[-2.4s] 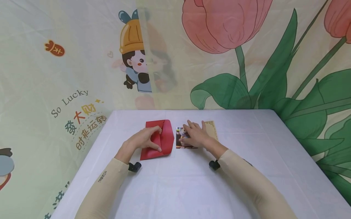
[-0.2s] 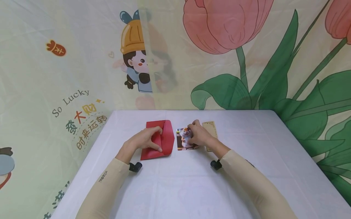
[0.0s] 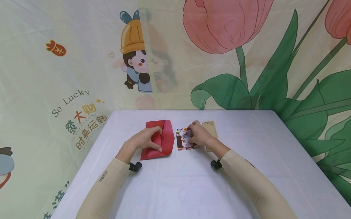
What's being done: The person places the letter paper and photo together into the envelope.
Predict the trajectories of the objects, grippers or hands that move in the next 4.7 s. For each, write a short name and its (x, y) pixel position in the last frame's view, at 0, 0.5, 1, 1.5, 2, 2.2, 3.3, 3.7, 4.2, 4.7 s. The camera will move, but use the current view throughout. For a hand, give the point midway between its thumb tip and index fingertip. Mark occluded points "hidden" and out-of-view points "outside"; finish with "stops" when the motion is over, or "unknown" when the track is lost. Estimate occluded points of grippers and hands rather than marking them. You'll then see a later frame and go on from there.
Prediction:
colorful cat photo: (187, 139) (186, 139) (184, 134) (183, 132) (183, 133) (183, 133) (184, 124) (183, 120) (179, 124) (178, 127)
right hand: (187, 135) (187, 135) (187, 128) (187, 129) (187, 130) (187, 131) (187, 123) (187, 119) (183, 123) (181, 125)

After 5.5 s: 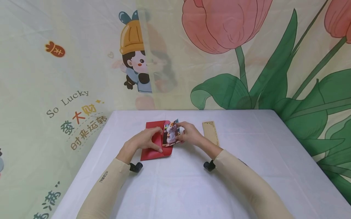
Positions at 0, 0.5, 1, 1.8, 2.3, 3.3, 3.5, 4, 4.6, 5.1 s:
colorful cat photo: (171, 134) (170, 136) (168, 138) (168, 138) (167, 139) (166, 139) stops
right hand: (174, 132) (171, 133) (168, 136) (168, 135) (167, 136) (165, 138) (165, 138) (164, 138) (162, 139) (161, 140)

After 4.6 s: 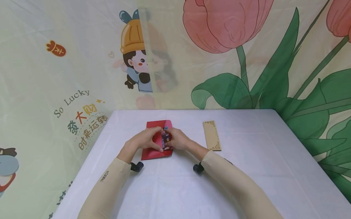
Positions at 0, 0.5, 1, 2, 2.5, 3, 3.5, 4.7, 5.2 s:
right hand: (163, 139) (162, 140) (161, 140) (160, 140) (159, 140) (159, 140) (158, 140) (169, 129) (175, 128)

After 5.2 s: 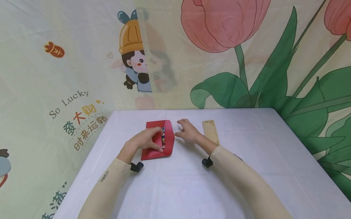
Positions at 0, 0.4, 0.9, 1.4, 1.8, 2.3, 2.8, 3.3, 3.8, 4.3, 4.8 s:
right hand: (174, 128) (180, 127) (184, 127) (190, 126) (193, 126) (196, 125) (200, 125) (204, 126) (209, 127) stops

